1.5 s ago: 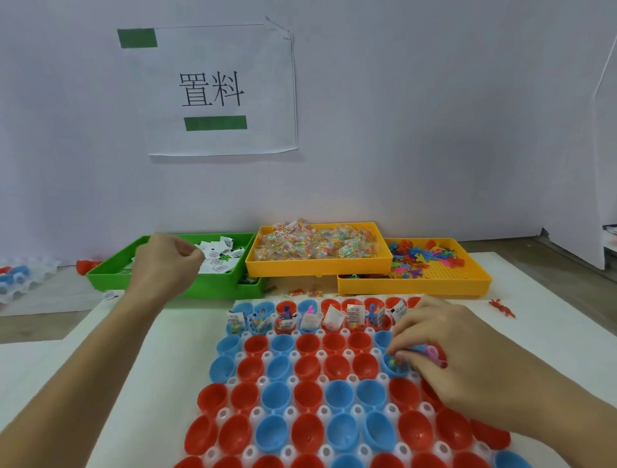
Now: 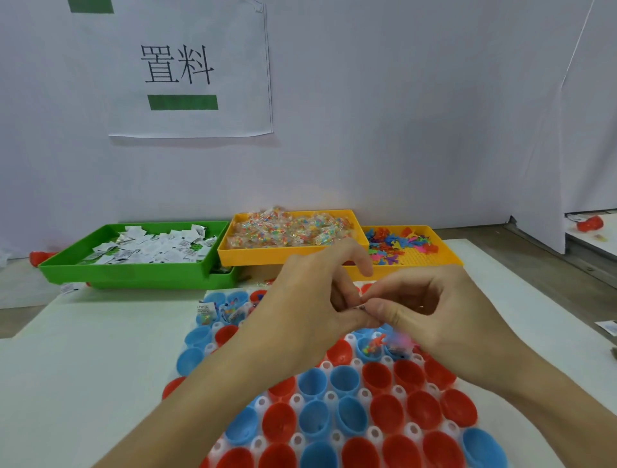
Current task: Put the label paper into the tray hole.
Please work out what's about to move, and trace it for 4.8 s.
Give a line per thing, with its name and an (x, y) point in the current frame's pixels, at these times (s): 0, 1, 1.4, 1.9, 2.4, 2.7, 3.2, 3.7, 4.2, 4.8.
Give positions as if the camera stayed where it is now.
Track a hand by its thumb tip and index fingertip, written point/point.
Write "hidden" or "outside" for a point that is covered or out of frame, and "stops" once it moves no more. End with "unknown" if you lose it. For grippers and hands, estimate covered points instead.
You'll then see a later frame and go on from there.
white printed label paper: (362, 306) (379, 337) (374, 341) (378, 338) (369, 342) (367, 349) (372, 346) (373, 351) (372, 350) (366, 346)
left hand: (383, 319)/(374, 277) (356, 356)/(377, 344) (352, 348)/(369, 342) (358, 359)/(374, 347) (343, 331)/(361, 325) (340, 315)/(356, 312) (343, 339)/(364, 352) (344, 337)/(364, 339) (352, 349)/(374, 350) (333, 312)/(354, 311)
right hand: (364, 304)/(357, 301) (374, 324)/(372, 332) (370, 327)/(370, 333) (376, 326)/(374, 333) (369, 329)/(366, 336) (363, 335)/(357, 333) (368, 333)/(362, 337) (370, 337)/(359, 345) (363, 341)/(353, 343) (355, 341)/(353, 340)

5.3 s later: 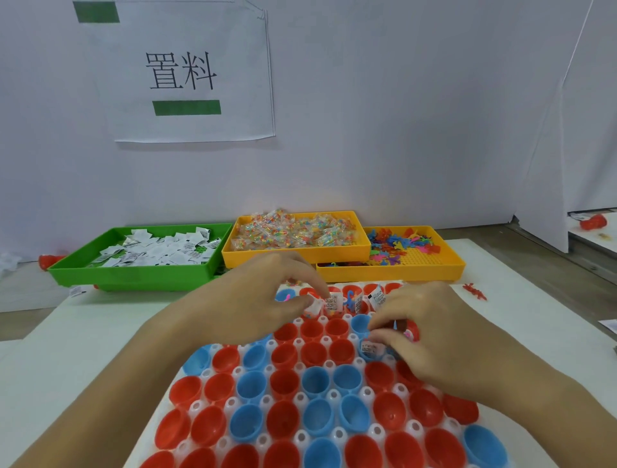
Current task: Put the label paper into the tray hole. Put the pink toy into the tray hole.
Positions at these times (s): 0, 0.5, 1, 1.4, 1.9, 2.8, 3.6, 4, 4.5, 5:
small red toy: hidden hidden hidden hidden (401, 237) (344, 292) hidden hidden (343, 351) (343, 351)
left hand: (316, 292)/(337, 296) (161, 315)/(186, 308) (172, 309)/(193, 310) (173, 308)/(193, 313) (174, 309)/(193, 313) (341, 289)/(345, 278) (340, 329)/(346, 328) (338, 326)/(348, 321) (223, 251)/(232, 263) (181, 273)/(207, 274)
right hand: (363, 330)/(357, 330) (427, 263)/(411, 267) (432, 247)/(431, 244) (420, 247)/(436, 250) (400, 225)/(393, 230) (345, 305)/(335, 292) (360, 288)/(347, 289) (358, 299)/(341, 299) (364, 259)/(346, 259) (321, 238)/(328, 230)

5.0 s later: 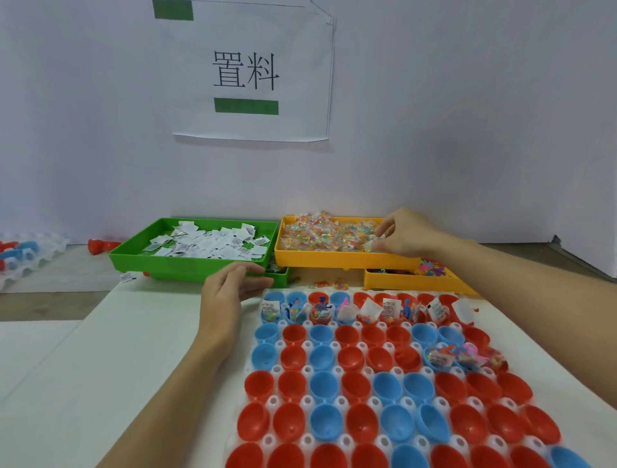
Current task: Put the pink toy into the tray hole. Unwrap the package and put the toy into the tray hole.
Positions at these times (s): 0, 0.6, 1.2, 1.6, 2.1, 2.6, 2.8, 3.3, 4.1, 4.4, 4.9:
clear packet of colored beads: (373, 242) (391, 216) (414, 293) (417, 289) (424, 299) (428, 298) (429, 296) (425, 296) (416, 315) (412, 345) (411, 360)
left hand: (239, 268)/(263, 271) (238, 268)/(263, 272) (370, 266)/(382, 265) (409, 300)/(412, 301) (418, 299)/(416, 314) (424, 298)/(428, 294) (419, 295)/(430, 291) (430, 306)/(432, 295) (416, 330)/(418, 314) (387, 296)/(387, 285) (362, 265)/(366, 262)
right hand: (370, 244)/(375, 236) (382, 219)/(385, 211) (412, 299)/(411, 275) (423, 292)/(420, 279) (418, 295)/(420, 310) (428, 284)/(418, 293) (437, 287)/(423, 289) (428, 292)/(419, 285) (418, 309)/(414, 307) (415, 328)/(398, 338) (407, 337)/(384, 351)

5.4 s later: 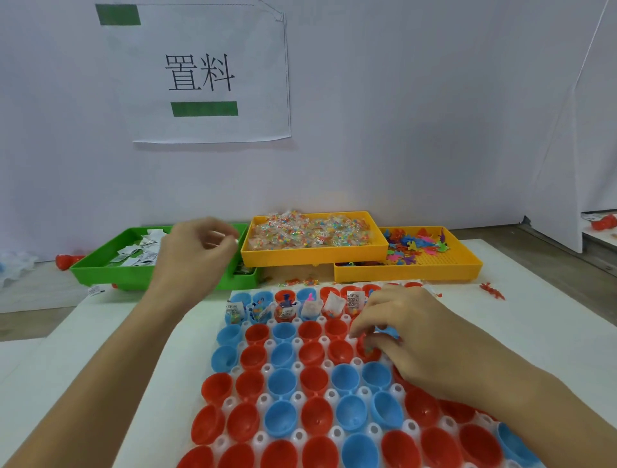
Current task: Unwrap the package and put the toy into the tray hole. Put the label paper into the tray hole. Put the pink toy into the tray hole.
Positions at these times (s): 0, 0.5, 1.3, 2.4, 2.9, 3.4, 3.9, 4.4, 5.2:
white printed label paper: hidden hidden (218, 234) (367, 314) (367, 343) stops
left hand: (234, 236)/(243, 236) (217, 243)/(214, 246) (216, 232)/(210, 238) (369, 306)/(367, 305) (373, 336)/(369, 342) (369, 336)/(368, 342) (285, 256)/(288, 264) (197, 294)/(215, 304) (199, 293)/(219, 304)
right hand: (356, 331)/(339, 333) (357, 329)/(341, 330) (372, 309)/(353, 308) (370, 311)/(364, 314) (365, 328)/(362, 332) (364, 327)/(361, 333) (456, 255)/(441, 254) (445, 247)/(433, 246) (396, 258)/(393, 254)

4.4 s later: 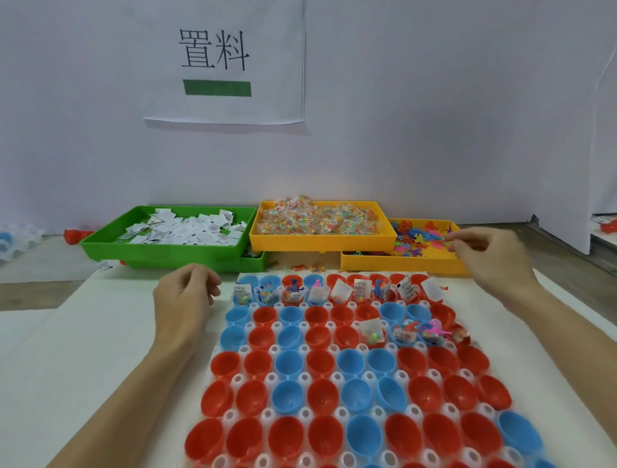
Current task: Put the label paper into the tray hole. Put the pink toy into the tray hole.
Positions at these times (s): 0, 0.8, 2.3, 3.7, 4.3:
clear packet of colored beads: hidden hidden hidden (352, 222) (358, 208)
right hand: (453, 241)/(441, 239) (403, 249)/(399, 246) (342, 306)/(337, 309) (348, 219)/(353, 216) (359, 202)/(357, 210)

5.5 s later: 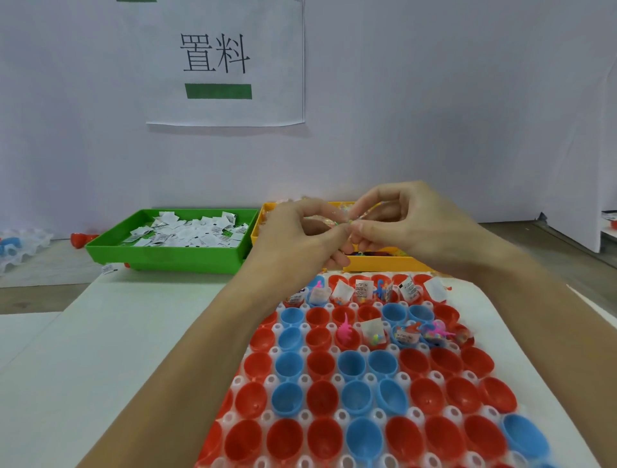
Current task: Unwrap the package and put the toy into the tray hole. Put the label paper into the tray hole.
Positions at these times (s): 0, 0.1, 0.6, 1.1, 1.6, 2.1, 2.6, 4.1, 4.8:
clear packet of colored beads: (349, 222) (349, 221) (344, 219) (345, 226) (346, 248) (343, 325) (345, 333) stops
left hand: (347, 227)/(350, 224) (344, 225)/(349, 224) (334, 229)/(336, 227) (343, 233)/(343, 228) (348, 258)/(342, 247) (317, 224)/(319, 223) (322, 226)/(323, 223) (230, 222)/(227, 228) (227, 195)/(229, 205)
right hand: (353, 225)/(350, 220) (354, 224)/(351, 220) (353, 214)/(344, 220) (348, 222)/(342, 217) (348, 241)/(341, 236) (340, 315)/(330, 313) (339, 319)/(326, 325) (370, 237)/(356, 245) (371, 230)/(358, 238)

